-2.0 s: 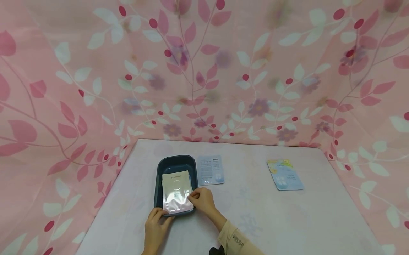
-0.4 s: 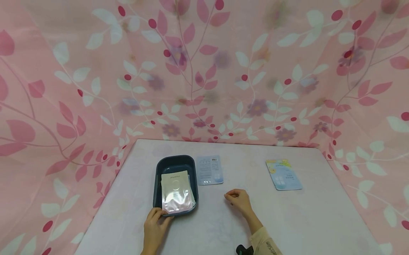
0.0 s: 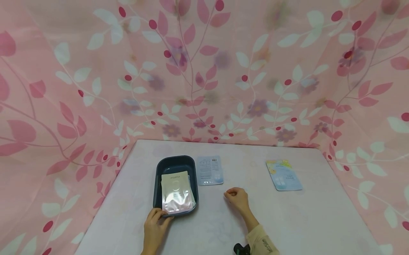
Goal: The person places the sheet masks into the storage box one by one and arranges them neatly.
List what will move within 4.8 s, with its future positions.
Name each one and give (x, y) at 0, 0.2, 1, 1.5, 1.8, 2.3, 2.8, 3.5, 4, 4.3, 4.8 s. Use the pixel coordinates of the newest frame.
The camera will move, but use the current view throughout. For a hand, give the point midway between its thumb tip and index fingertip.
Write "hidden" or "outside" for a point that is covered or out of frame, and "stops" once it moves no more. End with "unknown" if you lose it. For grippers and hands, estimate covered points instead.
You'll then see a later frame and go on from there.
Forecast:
right hand: (225, 196) (226, 195) (249, 194) (262, 192) (270, 190) (281, 190) (292, 188) (302, 187) (301, 188) (300, 187) (297, 188)

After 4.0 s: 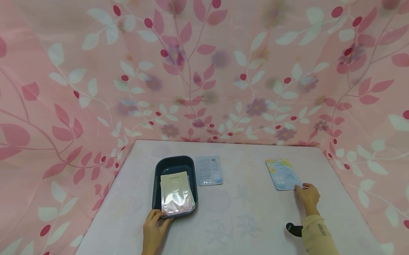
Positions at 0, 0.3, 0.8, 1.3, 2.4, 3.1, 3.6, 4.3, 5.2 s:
blue and yellow sheet mask packet: (283, 174) (284, 174) (282, 174) (280, 174) (270, 164) (257, 162) (241, 165) (220, 169) (202, 176)
right hand: (301, 187) (300, 186) (297, 187) (294, 188) (283, 176) (271, 173) (255, 175) (234, 177) (214, 183)

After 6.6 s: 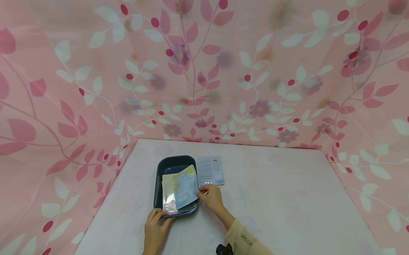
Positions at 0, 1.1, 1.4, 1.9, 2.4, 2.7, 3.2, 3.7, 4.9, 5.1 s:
pale blue sheet mask packet with printed text: (211, 171) (211, 171) (211, 171) (211, 171) (211, 171) (211, 171) (213, 171) (212, 174) (223, 169) (219, 166)
right hand: (196, 194) (195, 197) (205, 192) (227, 183) (229, 181) (223, 181) (218, 182) (221, 185) (229, 178) (224, 176)

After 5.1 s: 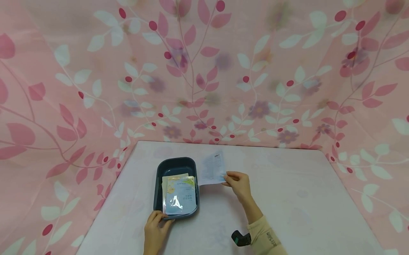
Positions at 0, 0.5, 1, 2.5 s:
pale blue sheet mask packet with printed text: (212, 169) (199, 174) (192, 179) (176, 194)
right hand: (224, 177) (210, 181) (203, 185) (188, 204)

